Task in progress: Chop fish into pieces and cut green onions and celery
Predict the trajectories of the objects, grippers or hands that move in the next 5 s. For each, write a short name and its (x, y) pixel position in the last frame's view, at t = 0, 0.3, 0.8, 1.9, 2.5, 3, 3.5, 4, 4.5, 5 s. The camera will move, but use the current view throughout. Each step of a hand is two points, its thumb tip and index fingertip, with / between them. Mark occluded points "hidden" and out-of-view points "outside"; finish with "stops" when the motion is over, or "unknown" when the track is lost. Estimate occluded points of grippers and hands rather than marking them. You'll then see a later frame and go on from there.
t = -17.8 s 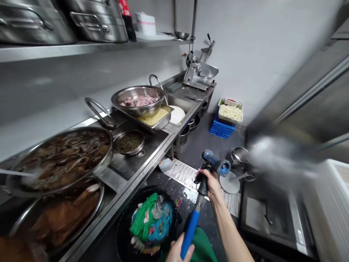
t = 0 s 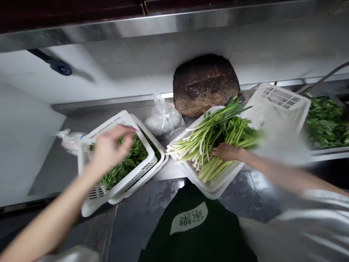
bunch of celery stalks: (222, 159) (222, 159) (220, 160) (162, 178) (149, 181) (198, 118) hidden (182, 114) (189, 118) hidden
bunch of green onions: (208, 130) (208, 130) (208, 130) (208, 130) (232, 119) hidden hidden hidden hidden hidden
left hand: (104, 132)/(110, 132) (179, 158)/(177, 152) (181, 175)/(179, 156) (123, 176)/(115, 168) (91, 183)/(89, 175) (137, 101)/(137, 103) unknown
right hand: (194, 156)/(187, 155) (189, 151)/(180, 148) unknown

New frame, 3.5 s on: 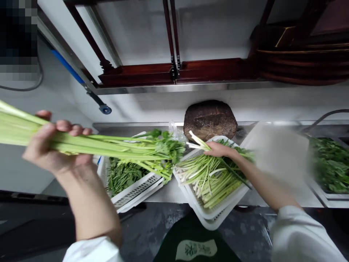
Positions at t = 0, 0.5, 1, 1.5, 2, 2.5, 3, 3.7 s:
bunch of celery stalks: (87, 144) (179, 137) (183, 140) (69, 236) (348, 235) outside hidden hidden
bunch of green onions: (196, 135) (155, 126) (161, 145) (88, 179) hidden hidden hidden hidden
left hand: (35, 119)/(28, 113) (145, 116)/(143, 114) (156, 122)/(147, 108) (18, 190)/(24, 168) outside outside unknown

